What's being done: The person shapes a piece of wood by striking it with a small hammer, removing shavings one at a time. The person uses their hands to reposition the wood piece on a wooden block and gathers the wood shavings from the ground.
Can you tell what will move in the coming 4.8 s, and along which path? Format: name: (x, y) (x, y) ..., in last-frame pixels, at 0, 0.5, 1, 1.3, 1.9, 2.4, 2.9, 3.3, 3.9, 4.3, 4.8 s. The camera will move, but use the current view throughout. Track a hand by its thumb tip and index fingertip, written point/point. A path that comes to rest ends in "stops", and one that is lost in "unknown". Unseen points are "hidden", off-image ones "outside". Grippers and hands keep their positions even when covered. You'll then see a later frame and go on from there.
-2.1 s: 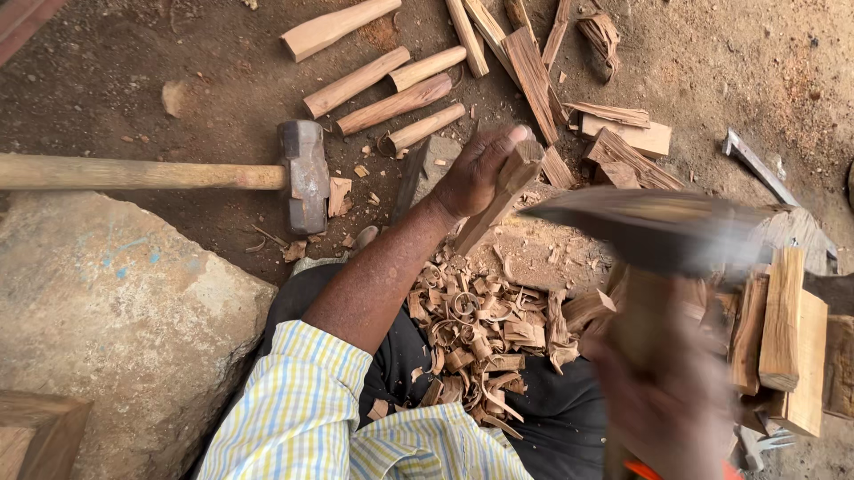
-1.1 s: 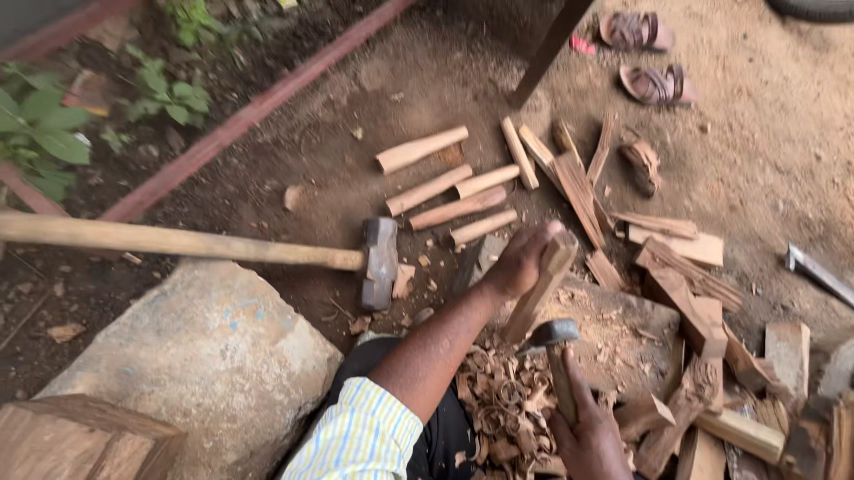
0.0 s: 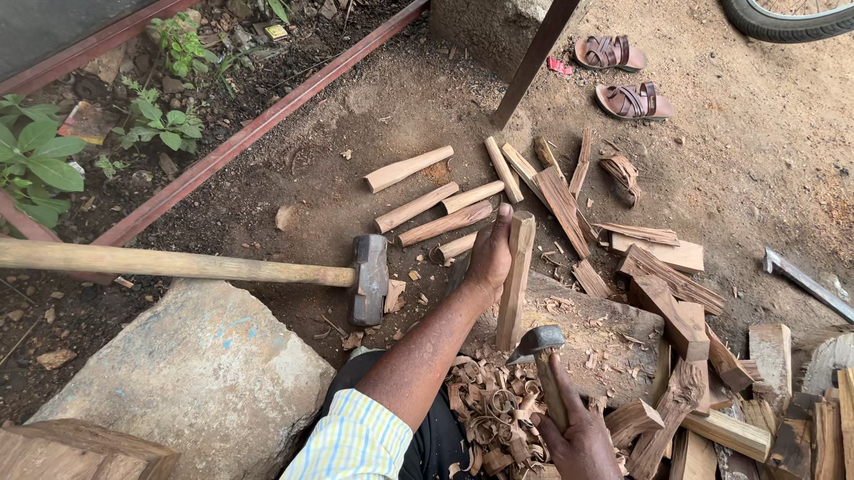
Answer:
faceted wooden stick: (515, 280) (516, 280) (515, 278) (522, 285) (516, 299) (517, 309) (519, 308) (523, 312) (523, 310) stops
small adze hammer with wooden handle: (554, 396) (554, 398) (554, 397) (567, 417) (677, 396) (647, 385) (632, 377) (753, 430) (673, 402) (709, 413) (687, 419)
left hand: (501, 210)/(521, 242) (500, 209)/(520, 242) (497, 207)/(523, 226) (509, 221)/(533, 242) (529, 250)/(524, 282) (538, 261)/(534, 280) (546, 282)/(541, 265) (544, 259)/(537, 289) (545, 271)/(541, 264) (542, 262)/(539, 260) (546, 275)/(549, 252)
right hand: (531, 416)/(556, 353) (532, 417)/(556, 353) (531, 414)/(558, 355) (550, 423)/(565, 361) (629, 413)/(705, 333) (635, 407)/(691, 323) (611, 406)/(652, 323) (676, 436)/(713, 369) (630, 410)/(678, 327) (634, 418)/(699, 337) (594, 413)/(628, 340)

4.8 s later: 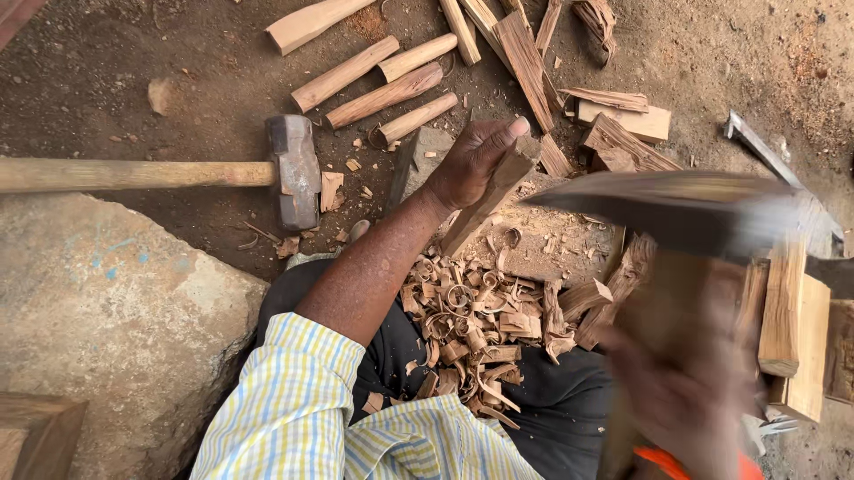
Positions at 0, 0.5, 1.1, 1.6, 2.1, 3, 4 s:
faceted wooden stick: (491, 195) (493, 192) (493, 189) (493, 187) (485, 181) (487, 168) (516, 222)
small adze hammer with wooden handle: (667, 327) (588, 310) (578, 296) (550, 304) (519, 305) (513, 276) (575, 365)
left hand: (518, 160)/(527, 131) (518, 152)/(525, 119) (521, 158)/(519, 117) (515, 140)/(521, 128) (495, 113)/(506, 147) (482, 81)/(507, 127) (550, 165)/(529, 144)
right hand: (566, 320)/(618, 242) (553, 314)/(606, 240) (549, 309)/(607, 230) (528, 314)/(565, 243) (496, 311)/(522, 242) (510, 321)/(551, 262) (546, 394)/(602, 330)

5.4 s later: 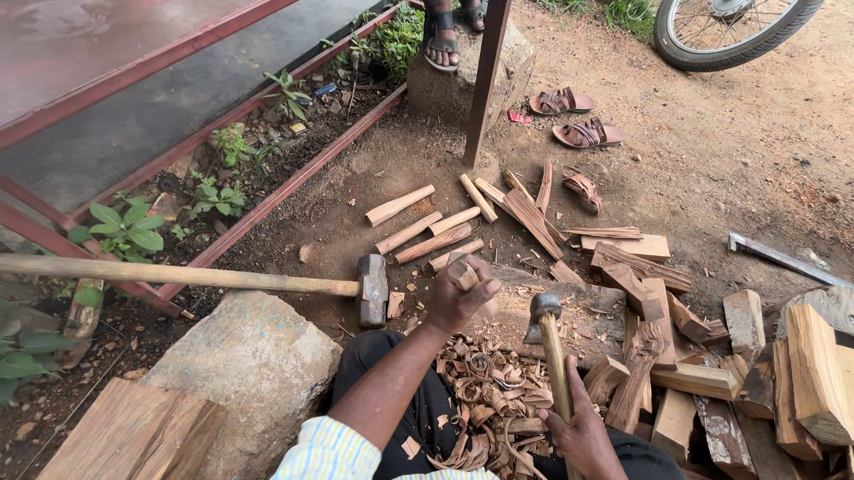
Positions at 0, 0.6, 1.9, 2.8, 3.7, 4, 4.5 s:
faceted wooden stick: (463, 281) (474, 301) (464, 276) (481, 270) (489, 273) (494, 285) (486, 332)
small adze hammer with wooden handle: (556, 371) (555, 368) (561, 384) (563, 387) (563, 390) (560, 385) (559, 362)
left hand: (496, 285)/(485, 291) (489, 294)/(486, 296) (449, 232)/(479, 255) (485, 249)/(486, 248) (505, 269)/(487, 249) (506, 295)/(495, 269) (494, 324)/(488, 290)

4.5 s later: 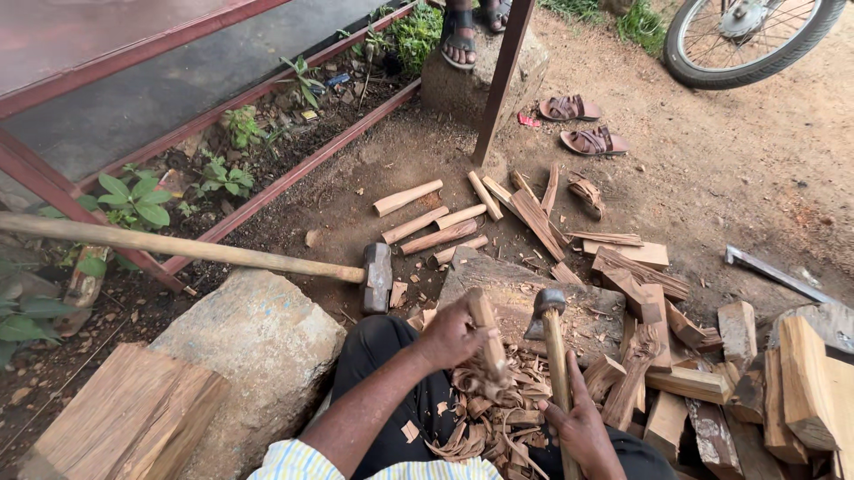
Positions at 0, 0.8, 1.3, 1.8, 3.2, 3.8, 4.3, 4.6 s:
faceted wooden stick: (487, 336) (469, 298) (504, 340) (445, 278) (466, 258) (490, 232) (473, 248) (474, 245)
small adze hammer with wooden handle: (558, 369) (562, 368) (564, 371) (562, 377) (566, 398) (560, 379) (564, 381) (558, 374)
left hand: (495, 328)/(490, 295) (477, 311)/(463, 304) (501, 332)/(502, 312) (456, 288)/(448, 277) (492, 238)/(481, 225) (495, 228)/(485, 226) (470, 219)/(489, 214) (473, 217)/(483, 219)
right hand: (536, 404)/(572, 352) (539, 399)/(577, 352) (540, 401)/(579, 355) (540, 404)/(578, 358) (546, 418)/(575, 363) (535, 400)/(558, 352) (537, 400)/(555, 359) (559, 347)/(602, 299)

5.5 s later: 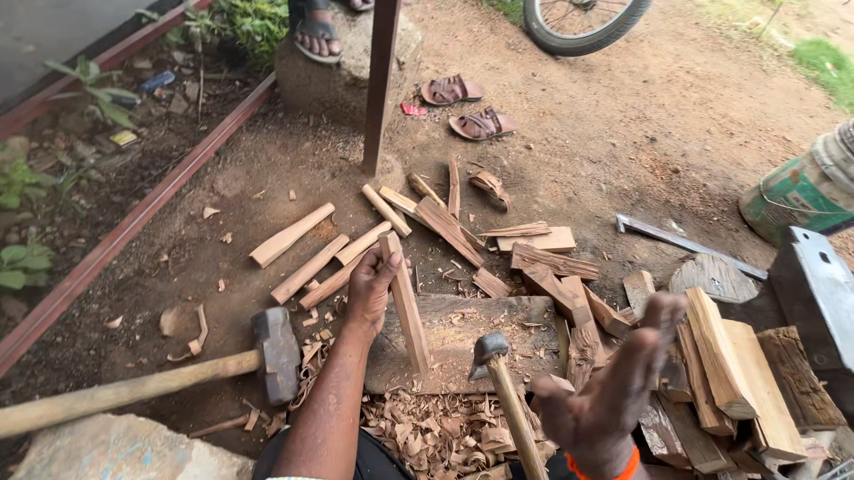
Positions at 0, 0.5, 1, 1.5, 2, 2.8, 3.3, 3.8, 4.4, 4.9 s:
faceted wooden stick: (404, 301) (405, 307) (400, 314) (424, 329) (396, 349) (364, 348) (369, 354) (370, 350) (372, 346) (381, 354)
left hand: (399, 255)/(400, 251) (400, 261)/(400, 259) (398, 270)/(397, 265) (429, 308)/(414, 283) (401, 356)/(386, 333) (363, 346)/(346, 331) (370, 356)/(351, 342) (374, 353)/(354, 339) (377, 349)/(359, 336) (383, 355)/(363, 338)
right hand: (548, 374)/(662, 328) (509, 398)/(561, 346) (609, 397)/(693, 351) (625, 420)/(722, 386) (764, 463)/outside outside/(677, 472) outside outside outside outside

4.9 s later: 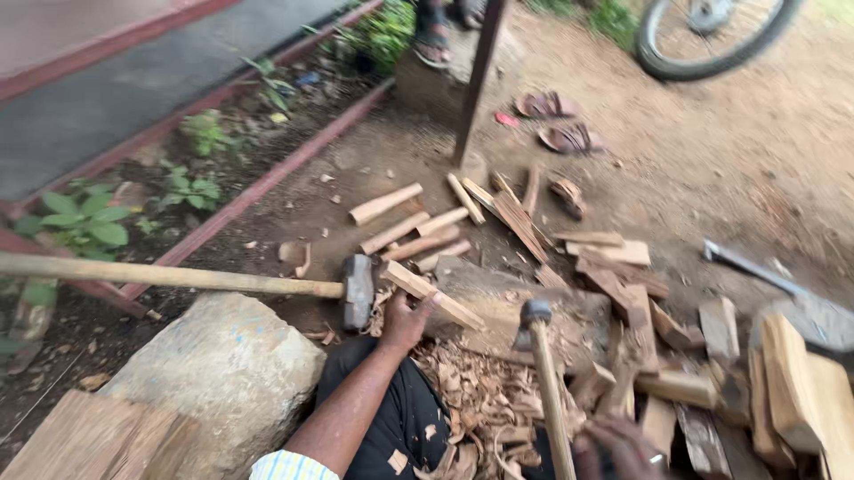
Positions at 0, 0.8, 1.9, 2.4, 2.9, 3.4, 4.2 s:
faceted wooden stick: (432, 296) (425, 291) (425, 293) (441, 307) (462, 378) (228, 314) (204, 356)
left hand: (433, 294)/(420, 283) (431, 294)/(419, 284) (431, 295)/(419, 284) (452, 313)/(441, 297) (474, 387)/(472, 362) (271, 330)/(236, 315) (218, 342)/(200, 322)
right hand: (581, 432)/(590, 417) (536, 444)/(551, 389) (533, 443)/(551, 388) (535, 442)/(552, 385) (535, 445)/(553, 387) (530, 448)/(553, 397) (534, 442)/(563, 390)

